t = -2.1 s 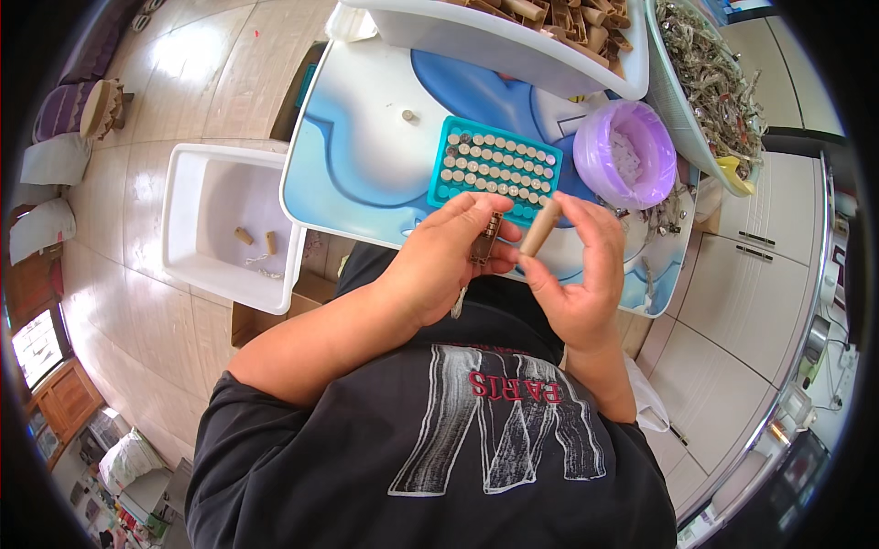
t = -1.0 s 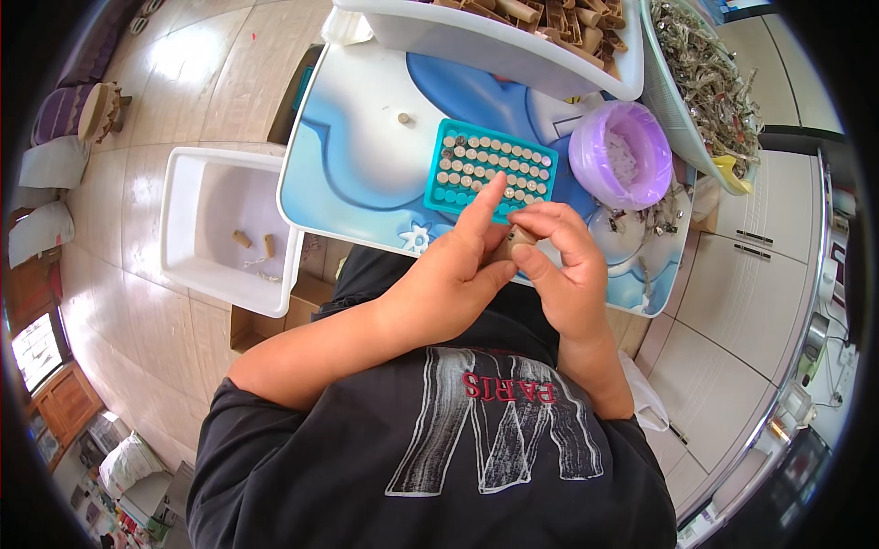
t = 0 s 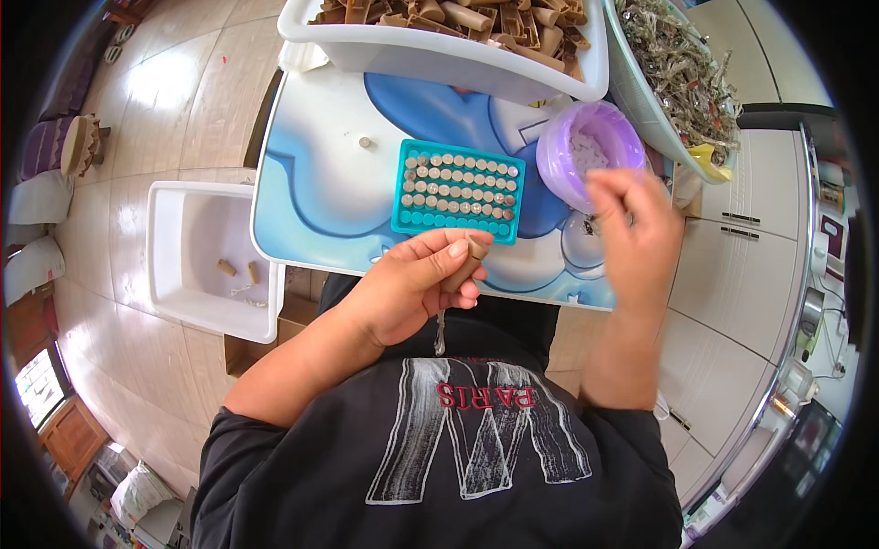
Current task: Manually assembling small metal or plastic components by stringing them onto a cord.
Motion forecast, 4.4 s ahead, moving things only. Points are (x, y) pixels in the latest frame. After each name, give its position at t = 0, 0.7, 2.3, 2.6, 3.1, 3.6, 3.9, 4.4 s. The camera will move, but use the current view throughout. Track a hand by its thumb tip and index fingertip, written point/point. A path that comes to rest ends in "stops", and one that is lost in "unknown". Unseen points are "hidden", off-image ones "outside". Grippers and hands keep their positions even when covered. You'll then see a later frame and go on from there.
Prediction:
brown cork-shaped shell half with wire lights: (460, 266) (462, 260) (467, 269) (468, 272) (467, 276) (224, 264) (238, 264) hidden
brown cork-shaped cover half: (464, 265) (466, 259) (471, 267) (472, 270) (471, 275) (225, 264) (239, 264) hidden
small clear plastic tab: hidden (602, 146) (490, 255) (485, 258) (481, 264) hidden hidden hidden
left hand: (461, 243)/(485, 241) (459, 232)/(485, 231) (464, 233)/(483, 261) (465, 241)/(498, 250) (464, 249)/(491, 255) (213, 238)/(215, 236) (243, 252)/(235, 250) (231, 187)/(234, 161)
right hand: (585, 193)/(593, 178) (609, 152)/(604, 140) (490, 260)/(503, 251) (491, 261)/(501, 255) (483, 270)/(498, 260) (515, 239)/(523, 225) (535, 74)/(545, 54) (505, 63)/(517, 39)

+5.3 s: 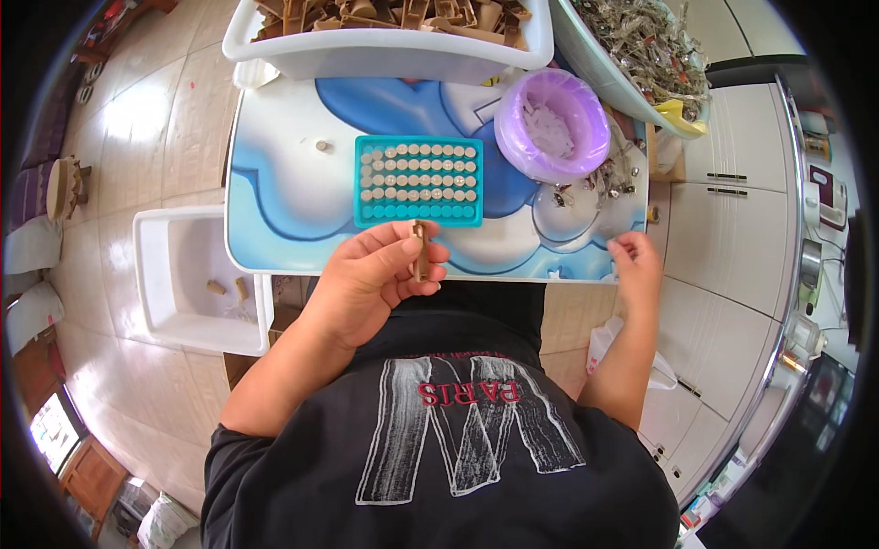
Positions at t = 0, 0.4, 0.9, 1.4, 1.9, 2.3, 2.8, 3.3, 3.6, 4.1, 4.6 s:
brown cork-shaped shell half: (419, 251) (431, 271) (427, 278) (430, 284) (428, 291) (419, 295) (429, 268) (432, 274) (431, 275) (427, 269) (413, 240)
bundled wire light string with switch board: hidden (654, 220) (421, 314) (405, 324) (397, 329) (386, 338) (388, 339) (379, 339) (378, 341) (382, 343) (414, 288)
left hand: (410, 234)/(430, 228) (425, 247)/(450, 245) (414, 265)/(447, 253) (434, 275)/(452, 264) (432, 276)/(453, 277) (418, 269)/(450, 283) (415, 248)/(444, 241) (421, 257)/(444, 234) (423, 257)/(443, 238) (418, 251)/(441, 241) (403, 238)/(413, 217)
right hand: (610, 247)/(621, 240) (650, 230)/(657, 227) (460, 305)/(470, 287) (470, 251)/(464, 231) (474, 262)/(462, 245) (469, 261)/(471, 252) (446, 282)/(445, 271) (457, 259)/(450, 246) (453, 260)/(446, 249) (443, 257)/(445, 246) (418, 283)/(445, 237)

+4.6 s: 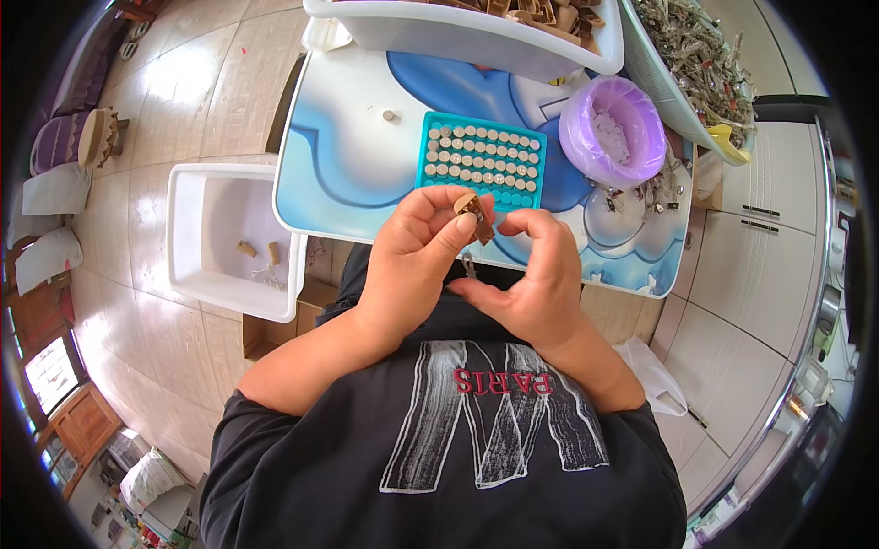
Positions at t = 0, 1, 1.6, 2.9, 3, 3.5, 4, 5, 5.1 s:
brown cork-shaped shell half: (474, 218) (467, 229) (463, 237) (449, 225) (448, 225) (463, 225) stops
bundled wire light string with switch board: (468, 266) (461, 281) (446, 289) (442, 276) (443, 275) (455, 273) stops
silver button battery: (389, 115) (389, 115) (389, 115) (399, 120) (395, 122) (469, 206) stops
left hand: (466, 215)/(475, 197) (456, 207)/(472, 196) (456, 223)/(475, 213) (438, 205)/(458, 201) (437, 204)/(457, 200) (450, 203)/(471, 200) stops
right hand: (471, 263)/(507, 219) (473, 268)/(475, 247) (474, 222)/(481, 212) (411, 120)/(416, 118) (411, 122)/(418, 120) (483, 216)/(491, 209) (484, 213)/(488, 201) (475, 213)/(481, 204) (475, 216)/(480, 206)

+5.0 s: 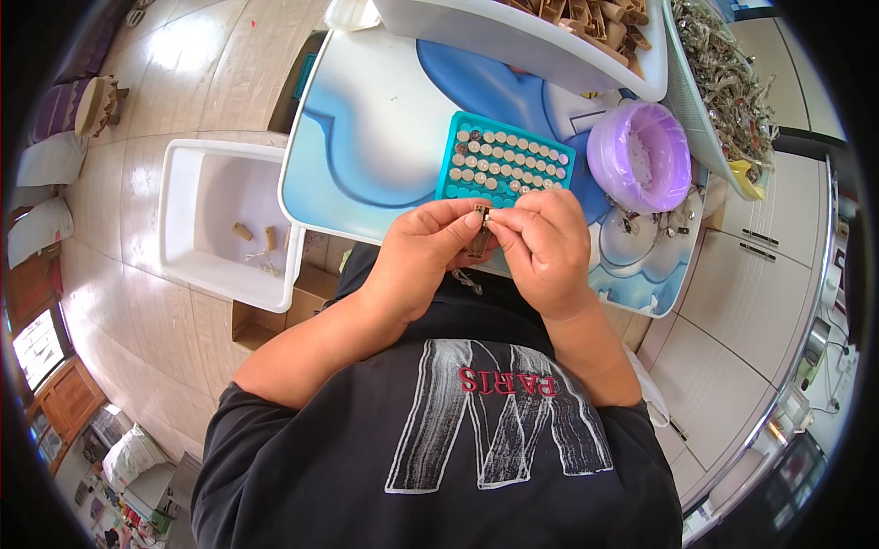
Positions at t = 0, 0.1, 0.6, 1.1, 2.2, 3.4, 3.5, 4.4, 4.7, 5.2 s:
bundled wire light string with switch board: (467, 281) (466, 281) (469, 282) (470, 282) (463, 289) (471, 305) (463, 305) (491, 300) stops
silver button battery: hidden hidden (510, 189) (492, 215) hidden hidden hidden hidden hidden hidden
brown cork-shaped cover half: hidden hidden hidden hidden hidden hidden hidden (609, 231) (571, 254) (573, 223)
left hand: (473, 211)/(489, 208) (472, 211)/(488, 207) (474, 209)/(491, 206) (473, 211)/(490, 208) (480, 211)/(496, 210) (474, 204)/(493, 214) (472, 206)/(492, 215) (482, 204)/(506, 211) (488, 208)/(511, 215) (490, 209)/(511, 218)
right hand: (497, 224)/(506, 216) (496, 227)/(504, 218) (519, 194)/(525, 184) (501, 218)/(511, 213) (501, 225)/(507, 219) (556, 154)/(555, 138) (583, 47)/(577, 27) (610, 234)/(621, 221) (555, 268)/(578, 232) (557, 263)/(592, 216)

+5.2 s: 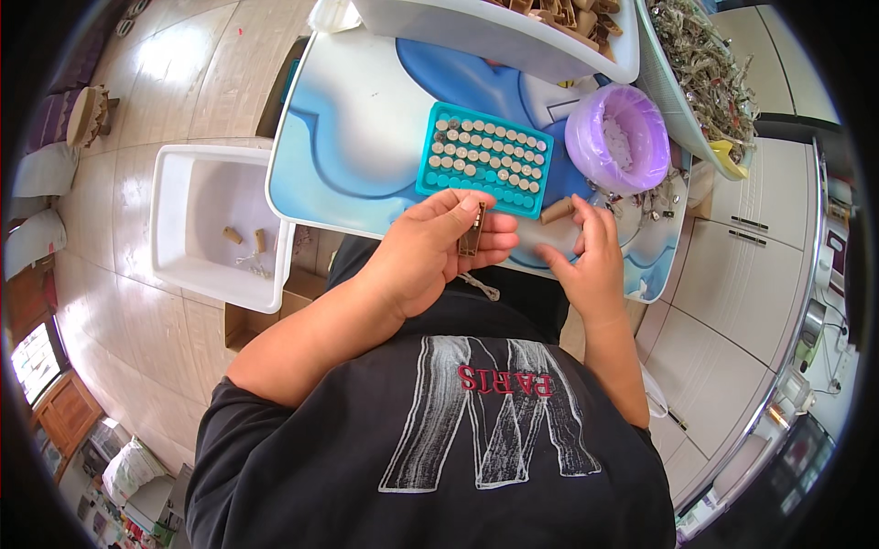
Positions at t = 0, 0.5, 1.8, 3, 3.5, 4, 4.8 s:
brown cork-shaped shell half: (471, 229) (477, 230) (509, 246) (496, 250) (491, 249) (487, 244) (487, 243)
brown cork-shaped cover half: (556, 210) (562, 225) (515, 242) (500, 248) (496, 246) stops
small clear plastic tab: hidden hidden hidden hidden hidden (638, 126) (512, 231)
left hand: (470, 195)/(492, 203) (476, 198)/(495, 204) (509, 259)/(510, 199) (504, 225)/(515, 226) (502, 224)/(516, 221) (496, 220)/(510, 217) (493, 215)/(515, 221)
right hand: (542, 250)/(574, 202) (542, 251)/(574, 206) (521, 253)/(523, 219) (616, 125)/(616, 118) (605, 131)/(604, 121) (643, 134)/(639, 105) (521, 241)/(532, 229)

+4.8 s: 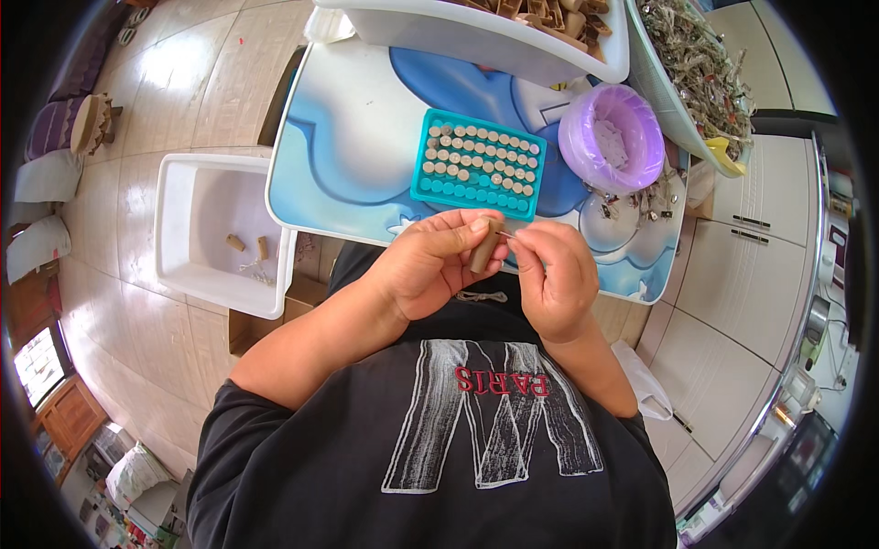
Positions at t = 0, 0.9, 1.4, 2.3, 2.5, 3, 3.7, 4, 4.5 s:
brown cork-shaped shell half: (482, 247) (482, 247) (485, 252) (200, 126) (201, 196) (240, 232) stops
bundled wire light string with switch board: (481, 296) (474, 297) (467, 303) (230, 252) (228, 225) hidden hidden hidden hidden
brown cork-shaped cover half: (486, 246) (486, 245) (489, 251) (202, 126) (201, 194) (240, 232) stops
brown cork-shaped shell half: hidden hidden hidden hidden hidden hidden (526, 193) (513, 237) (447, 189)
left hand: (486, 219)/(508, 224) (482, 216)/(506, 222) (485, 221)/(511, 225) (180, 173)/(214, 134) (196, 197)/(206, 191) (196, 201)/(187, 197) (495, 200)/(524, 156) (498, 252)/(515, 219) (447, 189)/(454, 166)
right hand: (515, 244)/(524, 232) (506, 242)/(517, 236) (508, 242)/(519, 240) (578, 194)/(588, 178) (600, 85)/(603, 76) (549, 15)/(550, 7) (548, 182)/(533, 186) (538, 231)/(523, 240) (624, 207)/(620, 195)

